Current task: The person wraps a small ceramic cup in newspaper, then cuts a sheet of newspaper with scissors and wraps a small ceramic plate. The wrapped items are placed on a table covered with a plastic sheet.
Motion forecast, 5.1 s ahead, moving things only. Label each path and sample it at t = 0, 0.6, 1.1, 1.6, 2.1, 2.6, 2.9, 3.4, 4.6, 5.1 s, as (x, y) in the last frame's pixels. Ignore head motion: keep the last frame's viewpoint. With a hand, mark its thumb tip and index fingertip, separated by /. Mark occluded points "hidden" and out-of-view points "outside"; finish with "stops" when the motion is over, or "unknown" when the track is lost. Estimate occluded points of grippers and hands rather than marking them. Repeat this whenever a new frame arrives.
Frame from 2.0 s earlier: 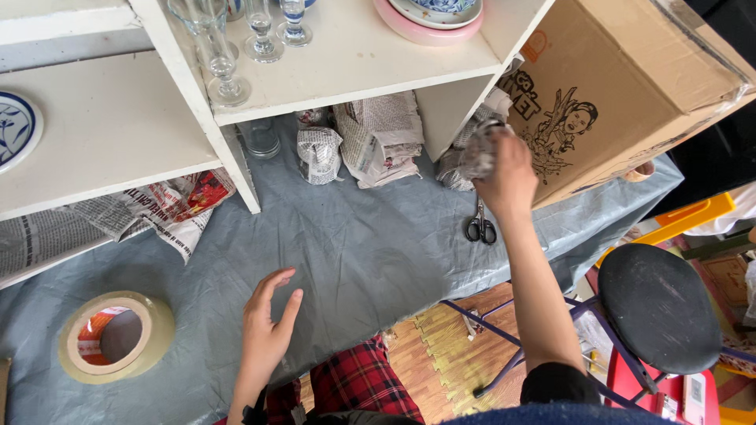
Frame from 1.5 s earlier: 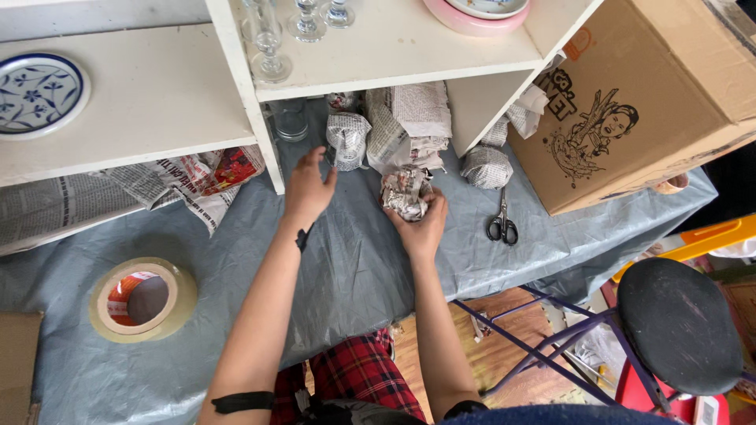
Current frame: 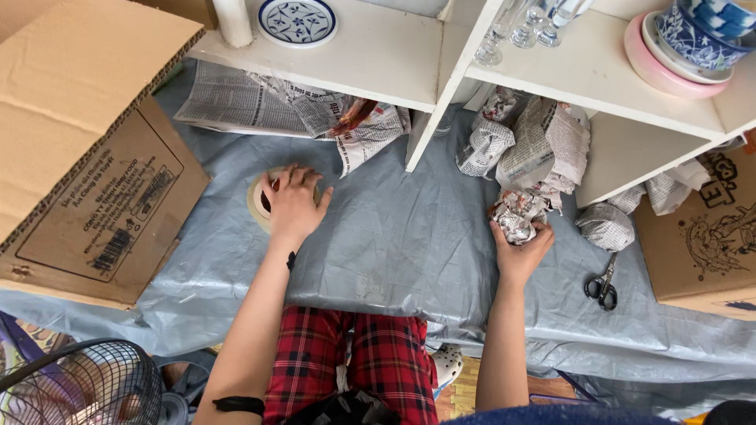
newspaper-wrapped cup: (520, 216) (519, 216) (521, 215) (539, 231) (573, 241) (578, 227) stops
large newspaper sheet: (236, 104) (236, 104) (236, 104) (236, 104) (236, 104) (236, 104) (236, 104) (236, 104) (286, 117) (263, 130)
torn newspaper strip: (546, 144) (546, 144) (546, 144) (546, 144) (546, 144) (559, 155) (431, 188) (393, 199) (316, 110) (328, 119)
crumpled newspaper scrap with red print: (366, 124) (366, 124) (366, 124) (366, 124) (366, 124) (366, 124) (366, 124) (366, 124) (359, 130) (368, 139)
left hand: (328, 191)/(317, 178) (324, 186)/(316, 179) (325, 184)/(320, 179) (317, 190)/(313, 177) (304, 197)/(298, 187) (417, 240)/(418, 226) (385, 225)/(373, 205) (348, 226)/(344, 219) (274, 133)/(252, 113) (227, 116)/(216, 105)
right hand: (493, 224)/(534, 225) (491, 225)/(532, 225) (494, 222)/(535, 225) (524, 245)/(558, 238) (543, 253)/(583, 252) (508, 175)/(531, 169) (393, 240)/(399, 223) (444, 244)/(464, 221) (357, 126)/(382, 98) (365, 104)/(385, 83)

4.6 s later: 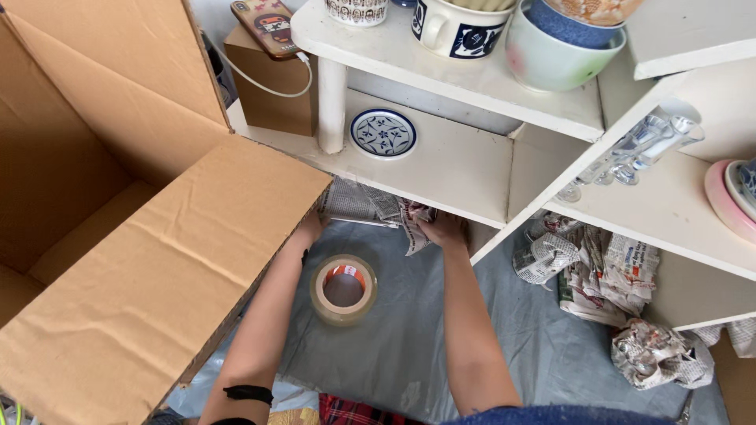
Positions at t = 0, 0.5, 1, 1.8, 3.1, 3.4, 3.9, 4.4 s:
large newspaper sheet: (352, 203) (327, 211) (284, 199) (317, 233) (501, 347) (483, 327) (466, 298) (480, 293)
crumpled newspaper scrap with red print: (417, 221) (425, 231) (446, 236) (446, 236) (446, 236) hidden hidden hidden
left hand: (336, 212)/(319, 191) (297, 192)/(289, 181) (340, 262)/(339, 242) (292, 212)/(280, 201) (420, 322)/(449, 322) (411, 238)/(406, 236) (388, 266)/(340, 245) (486, 336)/(483, 334)
right hand: (413, 212)/(439, 188) (423, 194)/(444, 177) (530, 341)/(534, 320) (552, 389)/(560, 380) (602, 403)/(586, 391) (631, 405)/(611, 392) (636, 394)/(632, 398) (591, 388)/(586, 391)

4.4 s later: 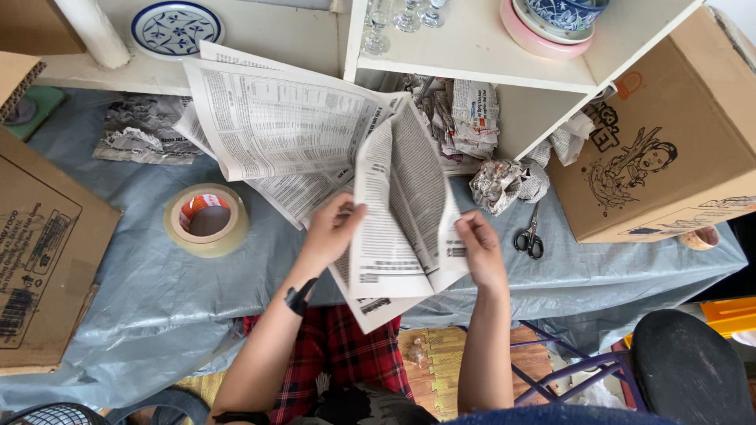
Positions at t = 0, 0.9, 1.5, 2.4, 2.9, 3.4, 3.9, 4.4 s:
large newspaper sheet: (354, 177) (373, 187) (388, 174) (384, 161) (359, 199) (364, 193) (367, 189) (369, 200)
black-handled scissors: (529, 236) (529, 236) (529, 236) (529, 236) (529, 236) (526, 227) (555, 272) (453, 376)
left hand: (364, 210)/(365, 211) (389, 241)/(402, 222) (330, 257)/(331, 233) (303, 255)/(301, 245) (312, 256)/(308, 247) (307, 244)/(302, 239) (317, 235)/(322, 237) (308, 233)/(311, 238)
right hand: (460, 222)/(457, 226) (517, 203)/(517, 198) (556, 192)/(552, 191) (443, 233)/(436, 230) (323, 335)/(319, 318) (516, 234)/(532, 232) (534, 290)/(544, 271) (484, 417)/(437, 387)

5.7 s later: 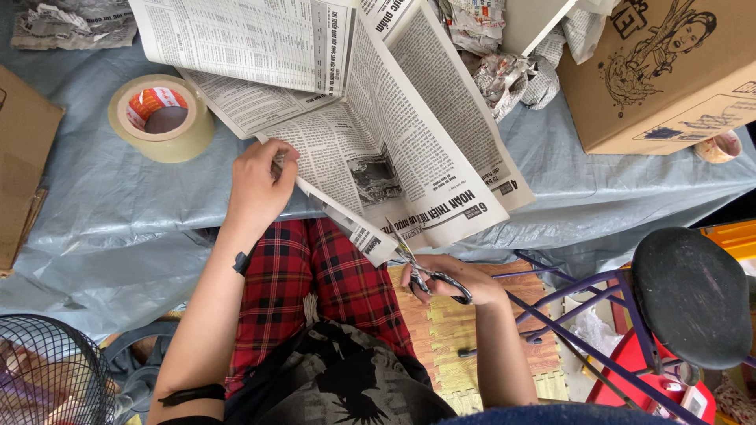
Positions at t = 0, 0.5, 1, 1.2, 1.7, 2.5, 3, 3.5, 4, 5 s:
large newspaper sheet: (354, 106) (347, 108) (338, 100) (341, 99) (341, 94) (341, 98) (345, 95) (354, 99) (356, 94) (367, 94)
black-handled scissors: (419, 269) (365, 273) (343, 276) (336, 278) (316, 267) (324, 257) (339, 242) (354, 236) (359, 209) (393, 232)
left hand: (294, 156)/(293, 153) (305, 206)/(253, 166) (328, 245)/(285, 201) (322, 242)/(284, 204) (312, 234)/(274, 196) (320, 245)/(290, 207) (333, 238)/(325, 226) (342, 238)/(338, 231) (354, 242)/(352, 234) (324, 202)/(329, 213)
right hand: (442, 287)/(405, 285) (391, 289)/(353, 290) (340, 295)/(329, 275) (330, 299)/(326, 274) (326, 284)/(310, 281) (320, 272)/(320, 270) (339, 261)/(336, 243) (351, 249)/(363, 234) (351, 217)/(371, 206) (380, 248)/(403, 216)

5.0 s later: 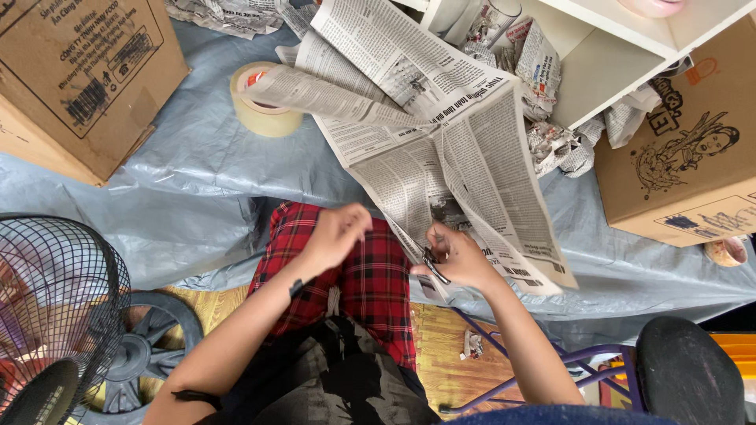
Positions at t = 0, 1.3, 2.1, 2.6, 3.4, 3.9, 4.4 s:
large newspaper sheet: (435, 136) (433, 165) (455, 163) (451, 164) (465, 161) (457, 154) (458, 158)
black-handled scissors: (428, 260) (413, 260) (412, 252) (416, 259) (423, 208) (409, 224) (414, 227)
left hand: (371, 217)/(369, 229) (395, 196)/(387, 195) (391, 221)/(397, 218) (412, 245)/(416, 228) (418, 197)/(424, 202) (380, 163)/(400, 174) (404, 209)/(410, 198)
right hand: (411, 272)/(439, 248) (390, 276)/(430, 263) (391, 265)/(419, 247) (396, 275)/(424, 255) (435, 210)/(416, 223) (385, 243)/(425, 220) (398, 240)/(427, 226)

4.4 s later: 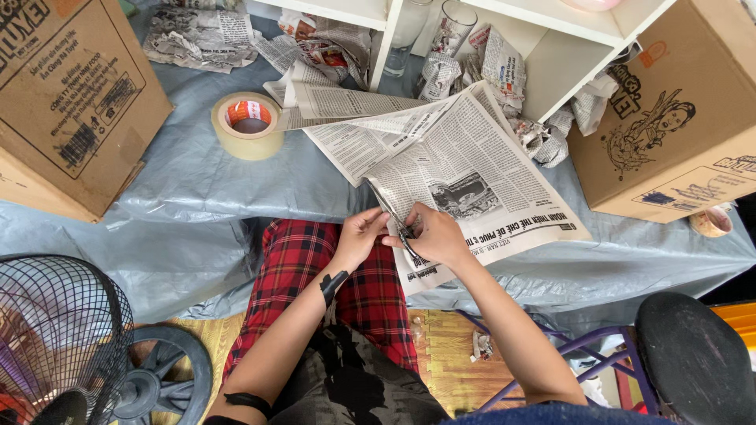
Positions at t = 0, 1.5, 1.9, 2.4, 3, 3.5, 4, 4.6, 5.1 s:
large newspaper sheet: (435, 159) (435, 152) (438, 142) (424, 140) (419, 126) (416, 122) (418, 124) (424, 116) (436, 124)
black-handled scissors: (400, 229) (425, 212) (427, 218) (395, 234) (390, 229) (372, 215) (371, 205) (366, 187) (356, 173)
left hand: (389, 213)/(395, 202) (421, 221)/(424, 212) (416, 235)/(405, 234) (404, 244)/(397, 239) (400, 232)/(404, 234) (402, 231)/(404, 231) (408, 233)/(409, 236) (419, 236)/(417, 243) (434, 245)/(435, 249)
right hand: (386, 243)/(414, 227) (424, 229)/(446, 195) (424, 235)/(441, 203) (383, 248)/(410, 227) (377, 240)/(403, 225) (359, 230)/(387, 211) (360, 220)/(386, 201) (353, 203)/(376, 184) (341, 186)/(367, 172)

